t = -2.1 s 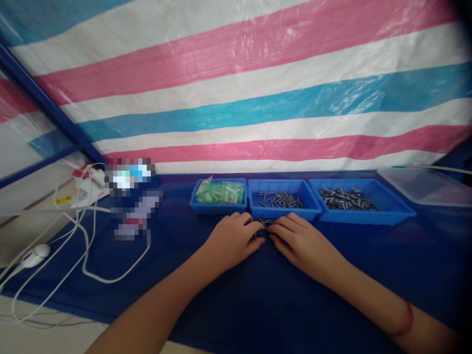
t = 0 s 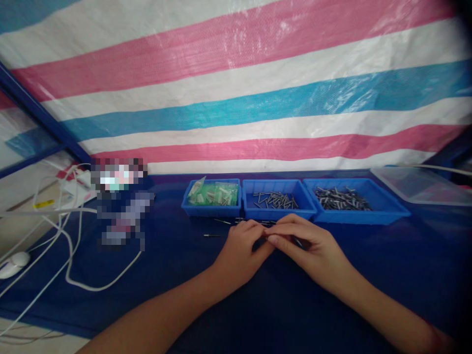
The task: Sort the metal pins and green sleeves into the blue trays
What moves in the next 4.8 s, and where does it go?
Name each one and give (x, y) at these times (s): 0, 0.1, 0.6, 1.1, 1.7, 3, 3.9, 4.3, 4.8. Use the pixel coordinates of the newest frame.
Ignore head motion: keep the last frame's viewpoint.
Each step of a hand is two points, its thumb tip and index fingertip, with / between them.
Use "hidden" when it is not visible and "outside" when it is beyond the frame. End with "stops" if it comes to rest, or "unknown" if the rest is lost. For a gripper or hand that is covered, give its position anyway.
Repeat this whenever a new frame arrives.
thin metal pin: (265, 234) (268, 230) (331, 183) hidden hidden hidden hidden hidden hidden
thin metal pin: (286, 243) (286, 243) (286, 243) (286, 243) (286, 243) (286, 243) (280, 242) (277, 242) (279, 238)
left hand: (276, 241)/(276, 241) (275, 238)/(273, 240) (269, 242)/(268, 230) (260, 237)/(265, 236) (270, 231)/(268, 219) (274, 257)/(270, 243) (268, 247)/(268, 244) (267, 248)/(267, 244) (275, 256)/(275, 242)
right hand: (273, 238)/(267, 237) (274, 236)/(267, 233) (342, 189)/(338, 187) (309, 207)/(305, 200) (274, 237)/(269, 236) (329, 200)/(327, 195) (282, 247)/(270, 243) (283, 242)/(279, 245) (281, 235)/(276, 238)

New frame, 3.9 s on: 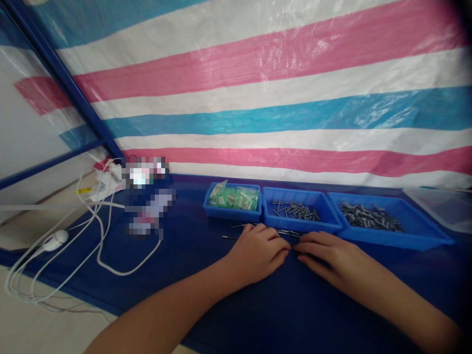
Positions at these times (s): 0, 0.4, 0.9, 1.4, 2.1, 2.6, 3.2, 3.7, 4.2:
thin metal pin: (300, 252) (297, 251) (301, 246) (299, 248) (302, 252) (291, 238) (390, 186) hidden hidden
thin metal pin: (320, 251) (320, 251) (320, 251) (320, 251) (320, 251) (320, 251) (320, 251) (315, 245) (311, 240)
left hand: (289, 254)/(289, 251) (288, 255)/(287, 251) (297, 264)/(296, 251) (301, 258)/(303, 256) (307, 263)/(305, 266) (298, 244)/(294, 247) (278, 234)/(278, 232) (290, 255)/(292, 248) (290, 248)/(293, 240)
right hand: (303, 256)/(291, 251) (304, 252)/(299, 254) (304, 244)/(297, 247) (302, 248)/(299, 250) (303, 245)/(302, 251) (307, 246)/(299, 246) (411, 200)/(401, 205) (310, 255)/(322, 260) (319, 246)/(307, 244)

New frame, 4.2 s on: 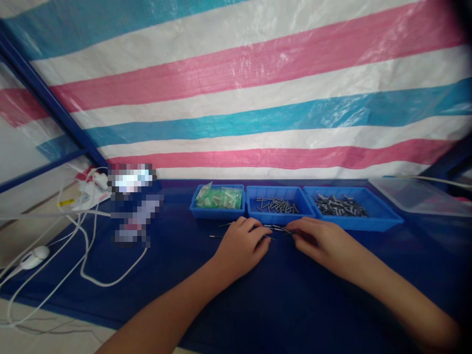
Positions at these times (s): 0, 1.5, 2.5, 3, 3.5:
thin metal pin: (288, 231) (273, 228) hidden hidden hidden
left hand: (270, 240)/(273, 233) (274, 234)/(272, 234) (275, 242)/(277, 242) (276, 248)/(272, 245) (244, 211)/(249, 194)
right hand: (296, 236)/(285, 235) (283, 233)/(278, 231) unknown

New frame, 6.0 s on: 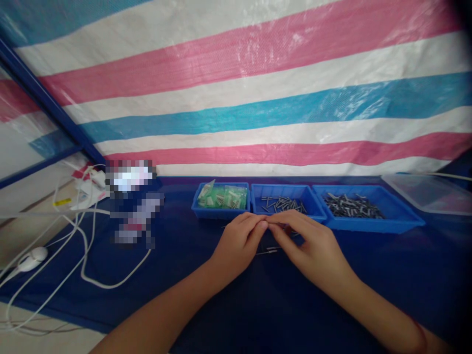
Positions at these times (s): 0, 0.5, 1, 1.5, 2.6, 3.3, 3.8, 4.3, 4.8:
thin metal pin: (266, 222) (272, 224) (279, 209) hidden hidden hidden hidden hidden hidden
left hand: (267, 224)/(274, 225) (274, 232)/(277, 226) (273, 232)/(267, 213) (231, 236)/(232, 230) (237, 234)/(240, 238) (239, 238)/(243, 242) (257, 230)/(267, 228) (271, 230)/(272, 226) (270, 227)/(268, 222)
right hand: (274, 228)/(268, 229) (277, 223)/(271, 223) (293, 214)/(287, 217) (339, 206)/(344, 207) (265, 244)/(250, 233) (255, 245)/(252, 239) (277, 243)/(276, 240) (276, 226)/(275, 230) (278, 224)/(273, 223)

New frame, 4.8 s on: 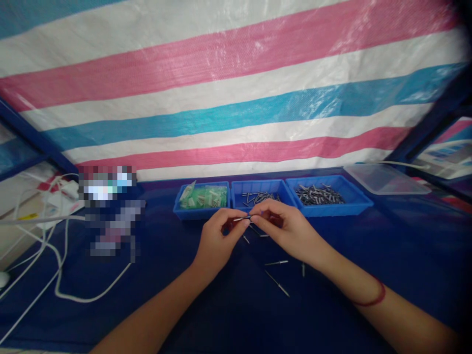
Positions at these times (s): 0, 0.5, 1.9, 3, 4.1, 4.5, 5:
thin metal pin: (278, 284) (281, 288) (251, 225) hidden hidden hidden hidden
thin metal pin: (277, 263) (277, 263) (277, 263) (277, 252) (254, 217) hidden hidden
left hand: (246, 223)/(245, 219) (283, 308)/(287, 289) (248, 224)/(247, 220) (272, 251)/(269, 251) (248, 222)/(248, 218) (289, 280)/(292, 256) (277, 267)/(283, 266)
right hand: (252, 219)/(249, 219) (334, 191)/(341, 197) (254, 227)/(250, 227) (287, 199)/(285, 202) (255, 220)/(254, 218) (324, 181)/(328, 186) (306, 185)/(307, 184)

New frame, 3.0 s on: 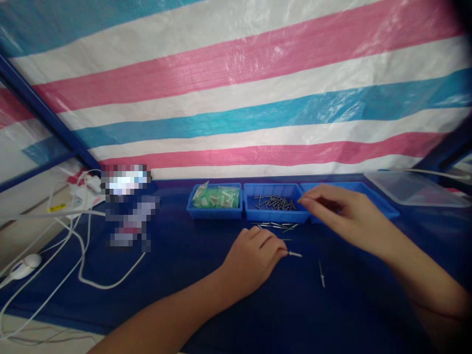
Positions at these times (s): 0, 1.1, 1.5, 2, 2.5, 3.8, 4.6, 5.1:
thin metal pin: (292, 254) (269, 217) hidden hidden hidden hidden hidden hidden
thin metal pin: hidden hidden hidden (278, 240) (278, 240) (269, 229) (267, 226) hidden
left hand: (286, 253)/(282, 253) (261, 222)/(262, 219) (303, 283)/(307, 260) (290, 270)/(296, 269) (274, 249)/(269, 243) (271, 234)/(272, 227) (271, 233)/(265, 233) (321, 322)/(332, 298)
right hand: (304, 201)/(301, 204) (270, 221)/(268, 219) (343, 185)/(347, 190) (324, 189)/(324, 188) (300, 265)/(287, 256) (275, 234)/(271, 240) (275, 229)/(272, 234) (339, 191)/(344, 184)

